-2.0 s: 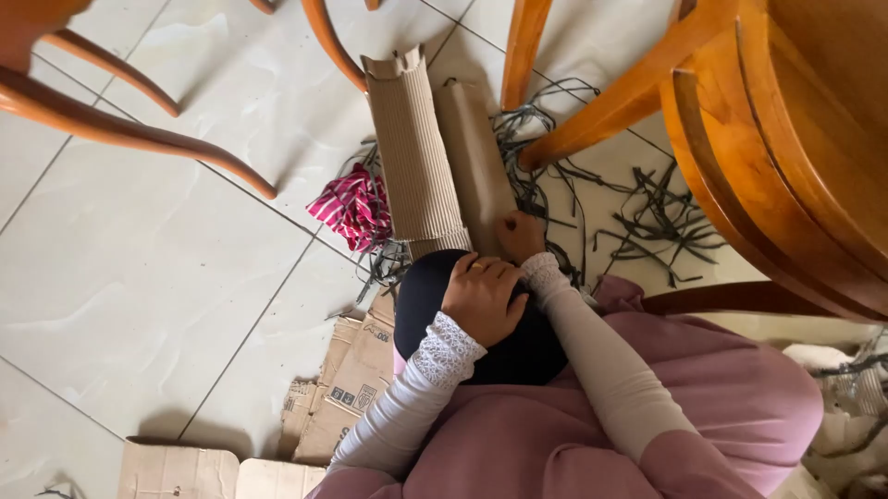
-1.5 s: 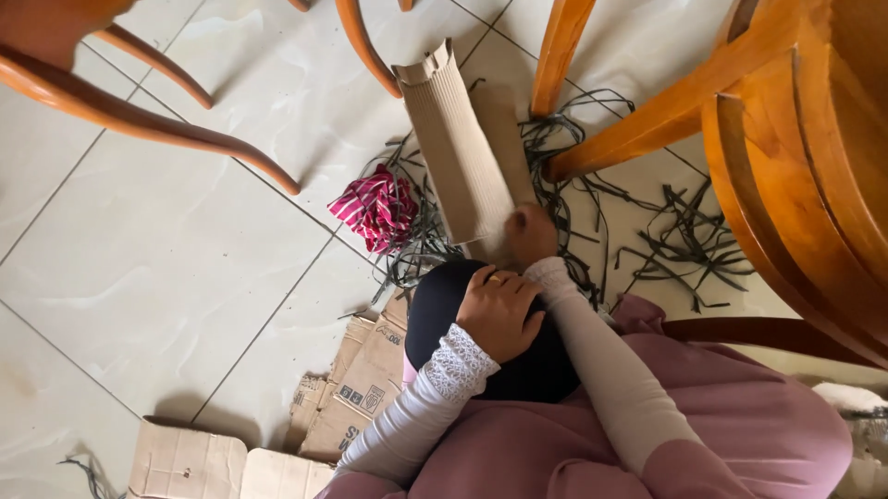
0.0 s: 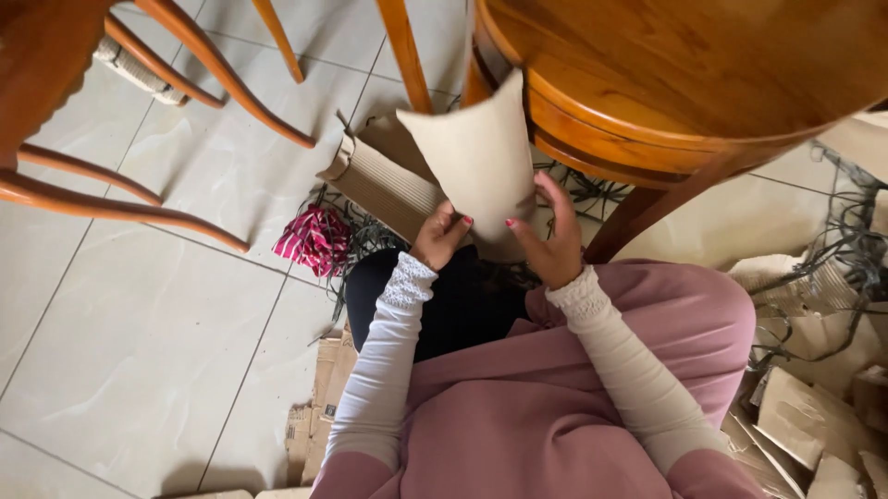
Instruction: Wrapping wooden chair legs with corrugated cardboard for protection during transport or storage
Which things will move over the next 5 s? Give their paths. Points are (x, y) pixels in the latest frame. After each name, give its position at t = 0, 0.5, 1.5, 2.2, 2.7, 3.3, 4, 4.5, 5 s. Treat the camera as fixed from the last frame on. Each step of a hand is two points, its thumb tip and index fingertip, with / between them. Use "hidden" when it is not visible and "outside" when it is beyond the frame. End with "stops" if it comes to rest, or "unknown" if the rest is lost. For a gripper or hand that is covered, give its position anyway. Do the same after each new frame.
smooth brown cardboard sheet: (479, 166) (563, 216) (661, 218) (636, 202) (623, 162) (614, 179) (613, 212) (627, 182) (623, 178)
left hand: (474, 217)/(477, 196) (520, 239)/(514, 222) (593, 244)/(600, 208) (598, 216)/(590, 194) (585, 189)/(576, 170) (579, 217)/(570, 200) (604, 213)/(594, 161) (603, 182)/(596, 169) (603, 182)/(593, 169)
right hand: (508, 219)/(546, 171) (560, 242)/(601, 225) (683, 241)/(694, 239) (652, 213)/(657, 212) (646, 176)/(648, 178) (636, 204)/(650, 179) (634, 246)/(631, 238) (634, 225)/(636, 215) (610, 242)/(615, 227)

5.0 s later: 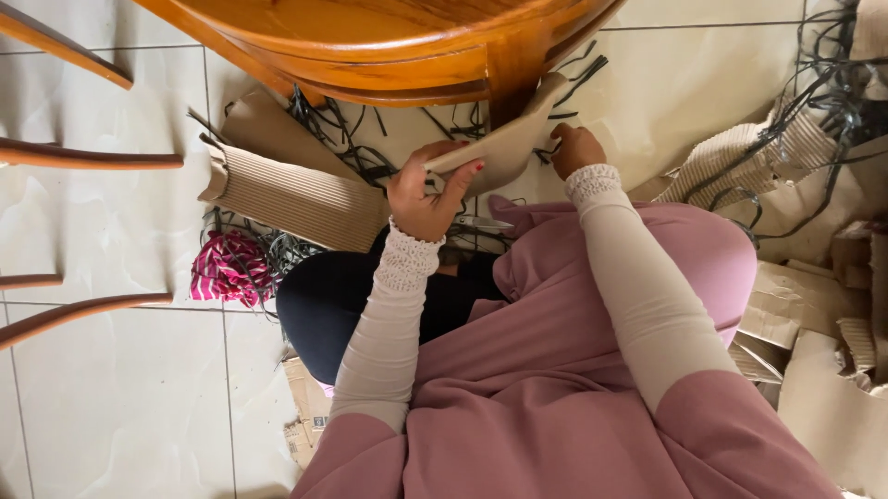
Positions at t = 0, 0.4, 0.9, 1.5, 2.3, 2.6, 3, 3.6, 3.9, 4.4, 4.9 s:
smooth brown cardboard sheet: (502, 147) (502, 134) (496, 134) (504, 128) (517, 143) (520, 140) (502, 129) (505, 120) (503, 125) stops
black plastic tie strip: (547, 152) (554, 130) (586, 82) (532, 110) (553, 143) (575, 136) (544, 107) (556, 98) (546, 78) (551, 69) (546, 78)
left hand: (479, 160)/(461, 146) (474, 150)/(458, 132) (481, 139)/(394, 107) (501, 182)/(515, 160) (502, 150)/(511, 127) (516, 129)/(508, 110) (502, 125)/(446, 94) (515, 124)/(452, 93) (509, 130)/(460, 102) (475, 111)/(459, 110) (487, 105)/(462, 99)
right hand: (554, 159)/(555, 138) (568, 135)/(561, 133) (582, 140)/(578, 147) (502, 190)/(502, 184) (564, 144)/(570, 150) (586, 141)/(582, 142) (549, 128)/(543, 137) (575, 88)/(572, 95) (551, 83)/(547, 69) (554, 72)/(561, 60) (534, 71)/(527, 68)

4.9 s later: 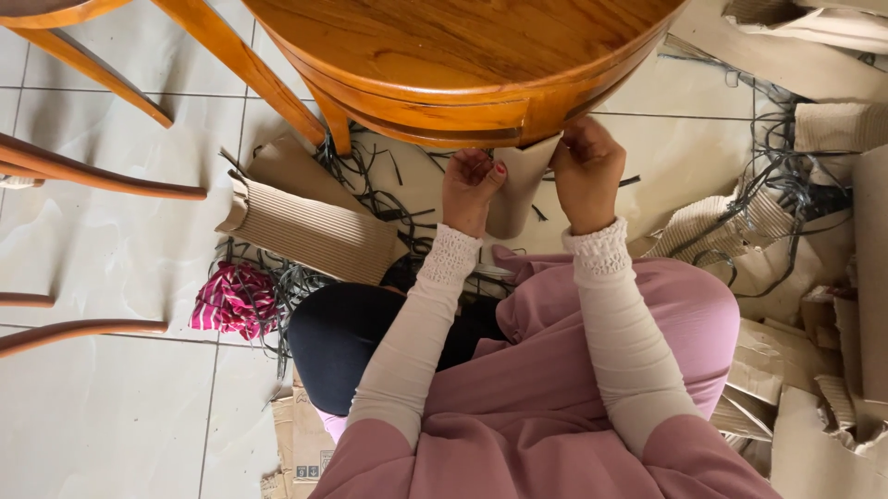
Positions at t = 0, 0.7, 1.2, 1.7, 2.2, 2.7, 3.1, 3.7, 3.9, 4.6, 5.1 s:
black plastic tie strip: (558, 141) (557, 138) (548, 171) (517, 188) (519, 192) (518, 186) (528, 185) (528, 185) (524, 183) (524, 172) (524, 185)
left hand: (506, 160)/(483, 155) (505, 161)/(488, 133) (499, 170)/(490, 163) (495, 180)/(492, 178) (516, 198)/(522, 199) (508, 186)/(512, 171) (519, 178)/(524, 177) (509, 179)/(523, 181) (510, 179)/(525, 183) (507, 176)/(519, 180) (527, 192)/(522, 184)
right hand: (549, 134)/(545, 130) (565, 131)/(556, 108) (557, 162)/(559, 159) (533, 183)/(534, 186) (531, 188)/(528, 182) (530, 184)/(520, 184) (542, 183)/(538, 182) (529, 193)/(530, 204) (529, 186)/(523, 198) (538, 181)/(529, 178) (530, 183)/(528, 186)

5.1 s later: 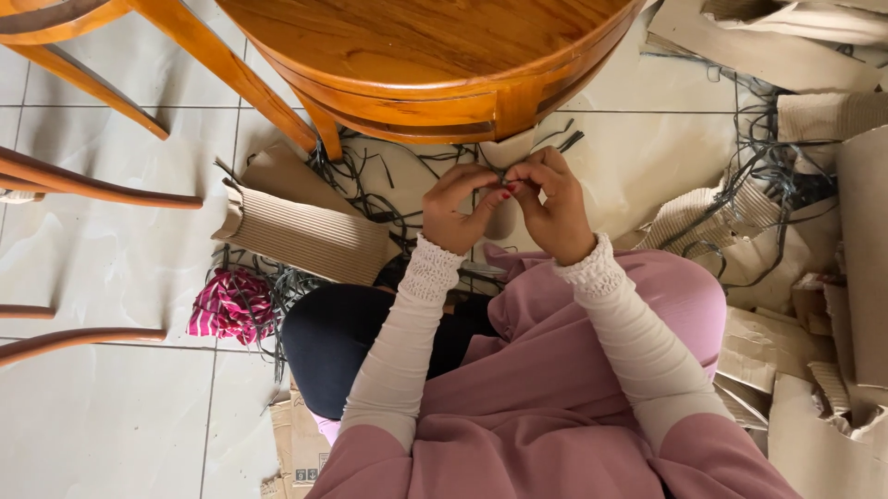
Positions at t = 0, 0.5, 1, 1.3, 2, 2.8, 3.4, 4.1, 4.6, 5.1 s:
left hand: (507, 185)/(501, 178) (504, 186)/(496, 183) (497, 172)/(489, 186) (485, 167)/(486, 181) (502, 171)/(491, 172) (487, 165)/(488, 178) (489, 163)/(489, 178) (493, 172)/(496, 163) (491, 177)/(477, 135) (498, 181)/(459, 124)
right hand: (510, 177)/(508, 179) (514, 182)/(504, 182) (513, 166)/(517, 173) (527, 144)/(534, 154) (512, 170)/(520, 178) (505, 186)/(513, 194) (510, 180)/(515, 188) (490, 184)/(493, 188) (494, 176)/(493, 188) (501, 170)/(493, 178)

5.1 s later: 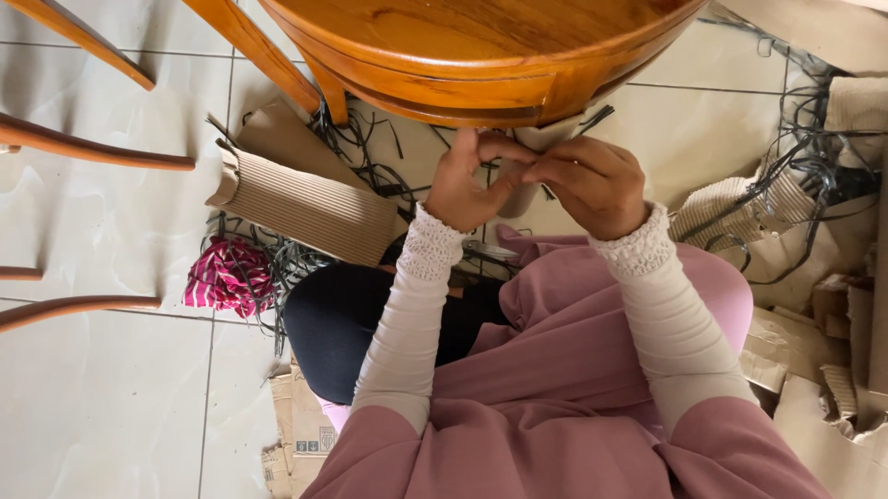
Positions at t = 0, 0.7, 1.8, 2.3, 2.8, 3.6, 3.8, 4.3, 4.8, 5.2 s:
black plastic tie strip: hidden hidden hidden hidden hidden hidden hidden hidden (561, 181) (626, 173)
bunch of black plastic strips: (595, 119) (595, 119) (595, 119) (595, 119) (595, 119) (595, 119) (595, 119) (590, 121) (561, 148) (578, 142)
left hand: (530, 168)/(493, 101) (530, 159)/(512, 151) (529, 166)/(506, 147) (497, 195)/(520, 159) (523, 177)/(501, 158) (523, 194)/(499, 168) (533, 264)/(524, 244) (537, 267)/(537, 253) (540, 271)/(537, 249) (538, 262)/(535, 224)
right hand: (538, 158)/(529, 168) (543, 154)/(538, 158) (547, 157)/(543, 167) (546, 162)/(539, 169) (546, 164)/(541, 161) (592, 148)/(594, 143) (603, 185)/(605, 185) (544, 167)/(551, 130) (566, 213)/(574, 205) (577, 223)/(585, 186)

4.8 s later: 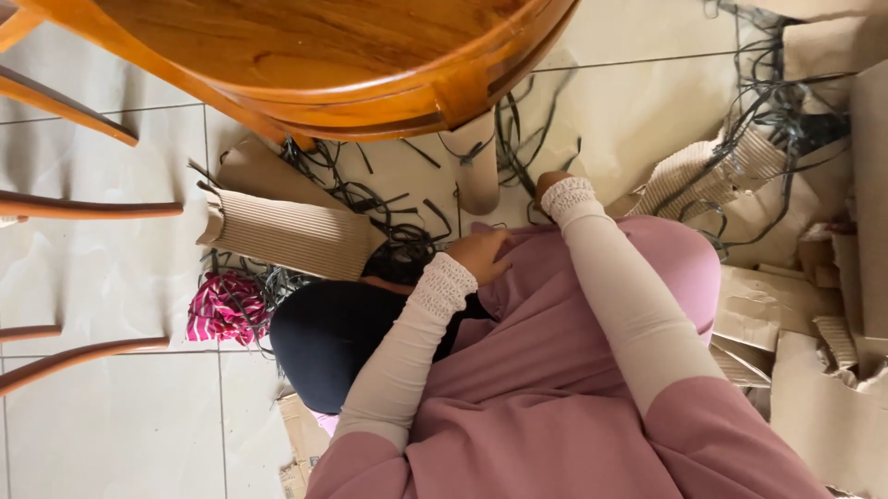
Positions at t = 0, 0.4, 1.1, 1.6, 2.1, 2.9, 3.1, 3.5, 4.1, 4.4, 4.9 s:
black plastic tie strip: (534, 173) (576, 158) (506, 204) (549, 169) (518, 128) (504, 152) (501, 167) (496, 187) stops
left hand: (512, 264)/(509, 243) (504, 256)/(499, 220) (514, 213)/(520, 205) (469, 188)/(480, 181) (445, 176)/(441, 162) (449, 184)/(449, 170) (449, 197)/(458, 189) (466, 214)/(468, 223) (474, 197)/(486, 200) (472, 188)/(485, 191) (479, 202)/(493, 193)
right hand: (543, 204)/(551, 195) (538, 214)/(541, 176) (528, 240)/(518, 237) (608, 161)/(605, 156) (557, 129)/(554, 125) (503, 150)/(498, 150) (504, 163)/(497, 159) (512, 183)/(503, 177) (502, 206)/(493, 209) (498, 207)/(487, 212) (494, 210)/(484, 211)

